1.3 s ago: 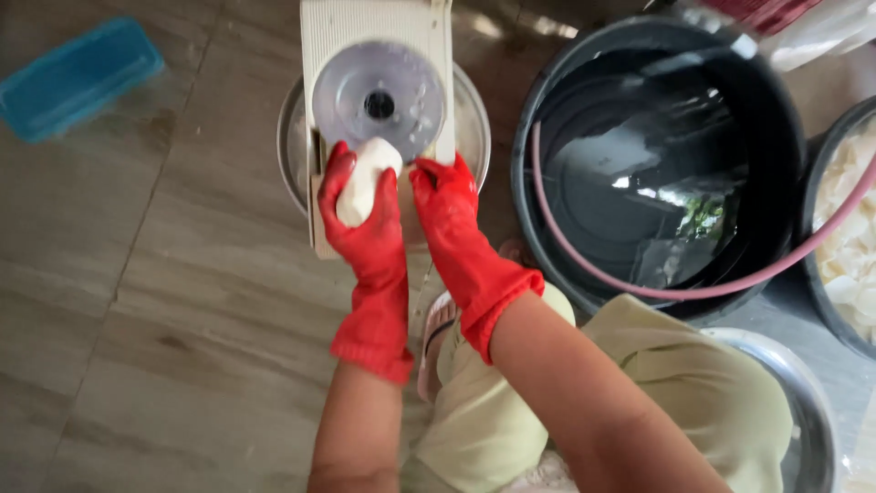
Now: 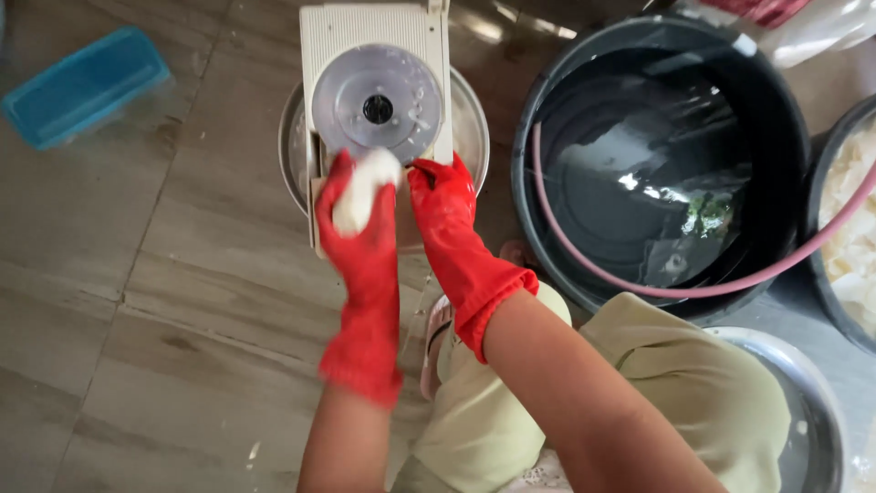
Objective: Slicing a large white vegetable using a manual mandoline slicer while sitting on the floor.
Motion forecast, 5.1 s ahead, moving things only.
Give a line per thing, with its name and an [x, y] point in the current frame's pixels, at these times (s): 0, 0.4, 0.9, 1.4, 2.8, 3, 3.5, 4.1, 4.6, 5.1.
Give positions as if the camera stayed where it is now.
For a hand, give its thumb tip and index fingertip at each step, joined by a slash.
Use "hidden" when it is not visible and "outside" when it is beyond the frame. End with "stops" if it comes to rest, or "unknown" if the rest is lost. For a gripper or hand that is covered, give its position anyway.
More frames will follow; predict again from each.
peeled white vegetable piece: [365, 190] [358, 146] [361, 148] [359, 144] [312, 181] [309, 181] [291, 177] [268, 185] [287, 182] [291, 182]
cream slicer with round blade: [376, 126] [373, 130] [371, 129] [368, 124] [366, 136] [364, 137] [362, 133] [358, 142] [363, 153] [362, 154]
left hand: [395, 183]/[346, 175] [389, 136]/[339, 131] [389, 141]/[339, 136] [389, 140]/[336, 136] [316, 168]/[276, 160] [309, 167]/[271, 159] [280, 165]/[254, 156] [249, 171]/[243, 162] [278, 170]/[259, 159] [283, 176]/[261, 161]
right hand: [409, 170]/[419, 158] [406, 170]/[420, 155] [404, 171]/[415, 158] [403, 168]/[424, 153] [442, 179]/[438, 160] [437, 177]/[433, 155] [449, 173]/[439, 156] [426, 147]/[424, 141] [437, 143]/[431, 140] [450, 127]/[437, 131]

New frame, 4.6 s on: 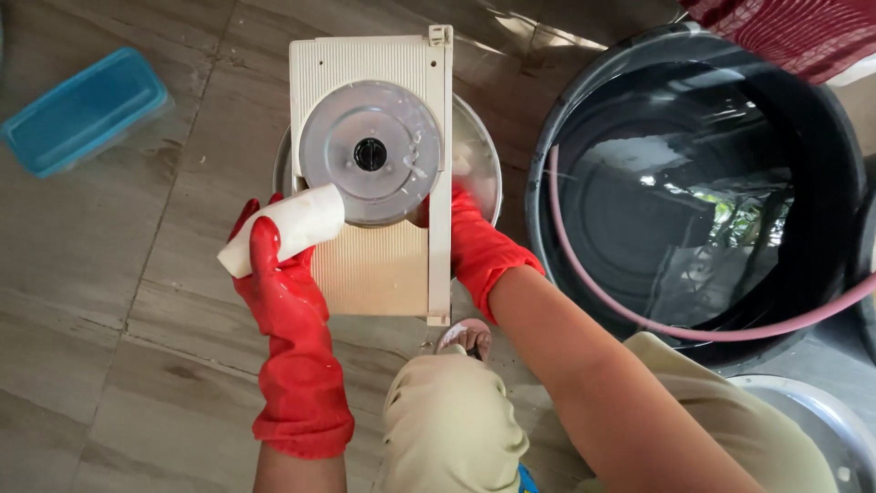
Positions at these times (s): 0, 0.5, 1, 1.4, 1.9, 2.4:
peeled white vegetable piece: [285, 229] [289, 228] [293, 233] [288, 239] [367, 275] [375, 280]
cream slicer with round blade: [372, 175] [371, 174] [373, 178] [367, 177] [384, 156] [385, 162]
left hand: [272, 221]/[256, 203] [278, 226]/[258, 204] [285, 229]/[262, 210] [276, 232]/[256, 215] [403, 276]/[357, 261] [413, 272]/[376, 261]
right hand: [450, 165]/[444, 160] [464, 145]/[451, 147] [447, 171]/[445, 160] [462, 174]/[449, 180] [418, 184]/[471, 154] [423, 192]/[473, 159]

